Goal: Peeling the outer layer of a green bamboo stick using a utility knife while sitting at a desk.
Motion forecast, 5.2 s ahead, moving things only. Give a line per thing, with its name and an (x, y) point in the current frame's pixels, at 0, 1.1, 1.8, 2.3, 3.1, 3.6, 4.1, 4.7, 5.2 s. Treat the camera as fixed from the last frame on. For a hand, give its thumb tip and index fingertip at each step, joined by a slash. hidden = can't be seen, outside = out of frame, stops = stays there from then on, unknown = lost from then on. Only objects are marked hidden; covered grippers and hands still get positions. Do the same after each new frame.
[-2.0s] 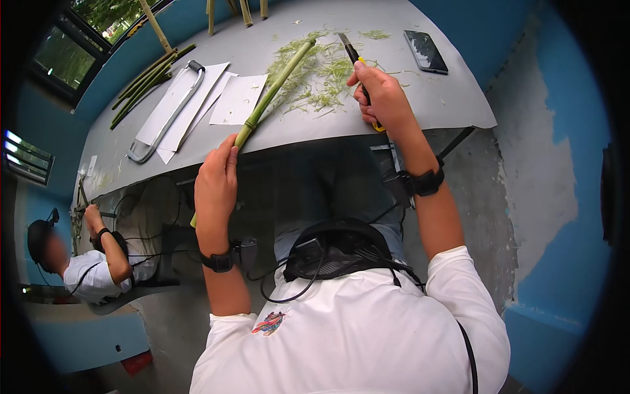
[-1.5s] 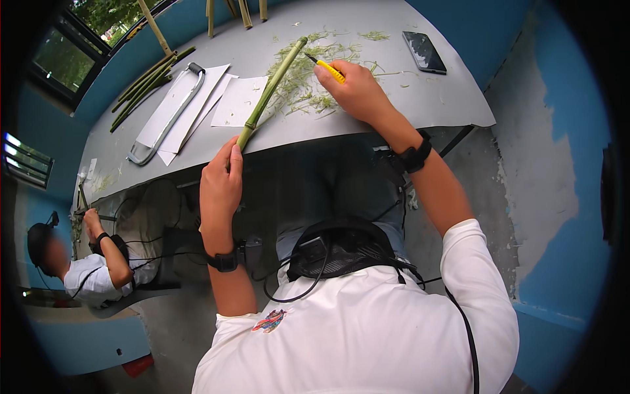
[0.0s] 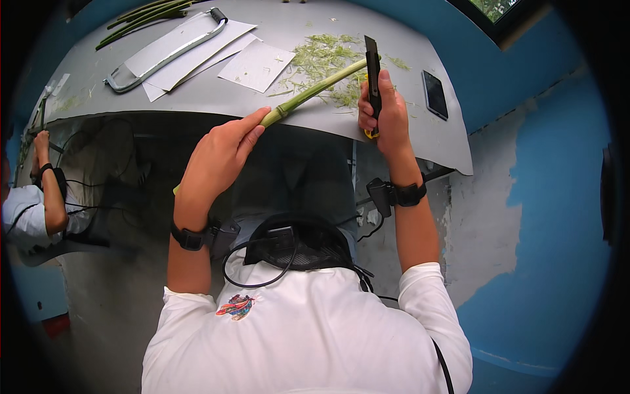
green bamboo stick: (280, 112) (276, 119) (278, 120) (281, 121) (287, 118) (289, 117) (293, 116) (318, 113) (322, 112)
yellow and black utility knife: (373, 84) (325, 114) (314, 122) (371, 96) (328, 120) (328, 119) (369, 96) (363, 112) (357, 117)
left hand: (260, 131)/(267, 109) (268, 131)/(251, 149) (268, 130)/(253, 155) (273, 127)/(256, 154) (285, 128)/(260, 146) (288, 128)/(264, 146) (295, 126)/(270, 144) (316, 122)/(288, 140) (320, 124)/(290, 138)
right hand: (387, 71)/(364, 94) (309, 115)/(334, 127) (304, 128)/(331, 130) (360, 96)/(383, 108) (314, 120)/(343, 133) (313, 120)/(344, 131) (357, 92)/(382, 108) (354, 108)/(376, 123) (346, 118)/(370, 131)

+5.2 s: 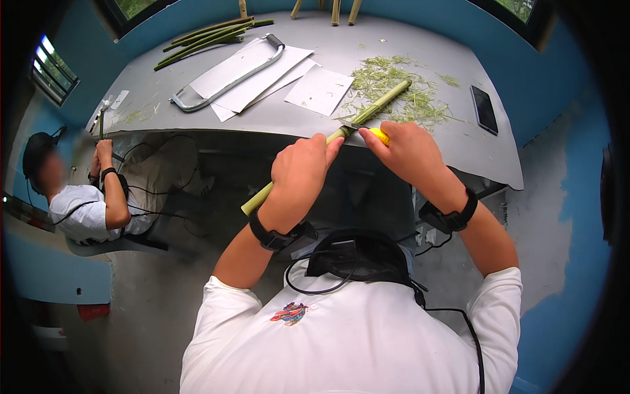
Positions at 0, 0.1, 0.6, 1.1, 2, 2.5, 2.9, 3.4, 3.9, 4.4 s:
yellow and black utility knife: (375, 135) (375, 134) (392, 122) (391, 128) (373, 143) (397, 124) (375, 138) (380, 136) (381, 128) (381, 129)
right hand: (363, 136)/(391, 148) (363, 134)/(391, 145) (380, 121)/(405, 134) (374, 129)/(402, 144) (363, 148)/(386, 151) (385, 124)/(411, 138) (361, 141)/(390, 152) (367, 139)/(393, 148) (367, 127)/(396, 140) (368, 131)/(394, 140)

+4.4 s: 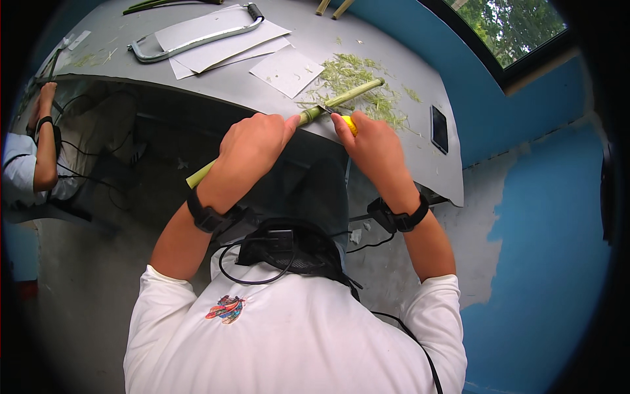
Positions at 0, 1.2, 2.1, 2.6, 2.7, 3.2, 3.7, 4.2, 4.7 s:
green bamboo stick: (305, 116) (307, 115) (308, 114) (309, 115) (304, 113) (316, 103) (312, 93) stops
yellow and black utility knife: (346, 122) (358, 120) (359, 118) (391, 123) (388, 120) (393, 121) (390, 122) stops
left hand: (296, 120)/(271, 141) (302, 118)/(271, 139) (303, 115)/(271, 135) (303, 116)/(272, 136) (300, 113)/(268, 137) (313, 109)/(278, 110) (364, 110)/(357, 101) (412, 268)/(415, 254) (390, 282)/(405, 284)
right hand: (334, 121)/(356, 136) (346, 117)/(362, 136) (349, 115)/(364, 135) (383, 117)/(396, 132) (384, 118)/(396, 132) (386, 118)/(398, 131) (383, 118)/(396, 132) (377, 118)/(391, 128) (392, 123)/(406, 136)

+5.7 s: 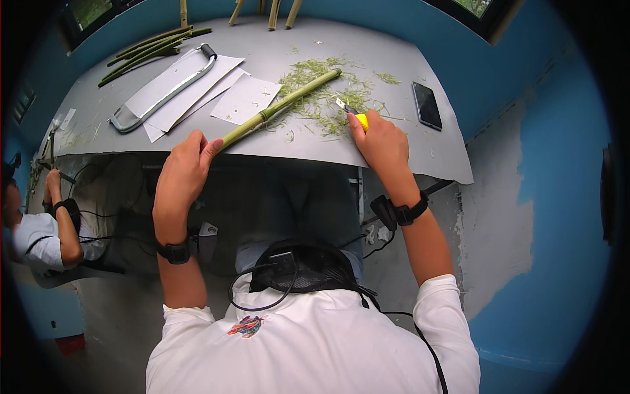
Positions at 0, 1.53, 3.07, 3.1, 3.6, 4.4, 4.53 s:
green bamboo stick: (262, 116) (251, 127) (258, 143) stops
yellow and black utility knife: (359, 118) (278, 119) (284, 134) (283, 137) (281, 141) (281, 143) (285, 132)
left hand: (218, 141)/(201, 154) (207, 161)/(207, 188) (224, 190)/(229, 215) (223, 190)/(228, 215) (220, 197)/(224, 220) (224, 195)/(231, 218) (223, 196)/(231, 219)
right hand: (351, 118)/(371, 130) (265, 121)/(299, 129) (276, 136)/(309, 137) (272, 145)/(304, 145) (274, 141)/(304, 139) (270, 151)/(298, 148) (280, 132)/(309, 135)

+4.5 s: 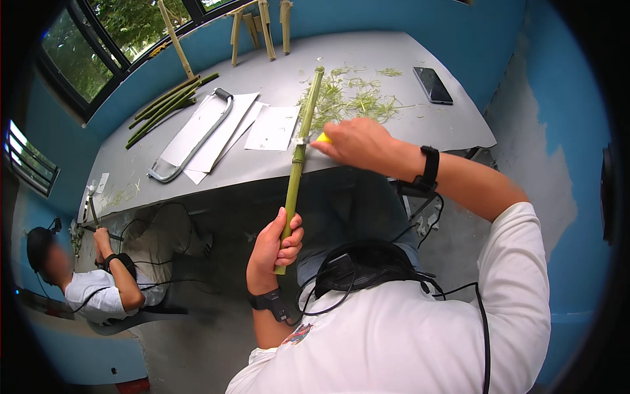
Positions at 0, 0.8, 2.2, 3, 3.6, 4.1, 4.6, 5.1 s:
yellow and black utility knife: (322, 140) (337, 109) (342, 105) (342, 119) (342, 109) (355, 89) (332, 130) (339, 94)
right hand: (318, 141)/(343, 138) (328, 115)/(351, 116) (336, 110)/(357, 112) (336, 126)/(357, 121) (335, 113)/(357, 112) (347, 93)/(371, 94) (324, 133)/(348, 129) (328, 98)/(355, 99)

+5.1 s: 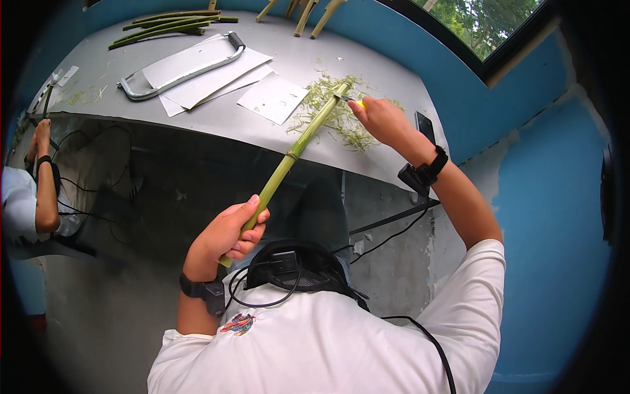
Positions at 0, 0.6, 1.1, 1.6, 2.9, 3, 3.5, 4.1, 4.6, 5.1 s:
green bamboo stick: (291, 157) (291, 159) (289, 159) (292, 159) (304, 157) (306, 155) (300, 156) (296, 155) (293, 151) (293, 146)
yellow and black utility knife: (358, 104) (360, 109) (367, 100) (369, 96) (342, 152) (344, 148) (361, 130) (363, 131) (330, 153) (353, 123)
left hand: (257, 197)/(258, 224) (257, 197)/(258, 224) (254, 197)/(255, 226) (254, 199)/(256, 227) (269, 194)/(265, 222) (269, 192)/(266, 220) (264, 193)/(262, 221) (262, 191)/(261, 219) (262, 184)/(266, 213) (262, 182)/(266, 211)
right hand: (347, 103)/(369, 116) (351, 109)/(372, 122) (358, 98)/(377, 112) (362, 96)/(379, 109) (333, 154)/(353, 165) (334, 149)/(355, 162) (351, 132)/(369, 144) (354, 130)/(373, 143) (320, 155)/(344, 166) (342, 124)/(363, 137)

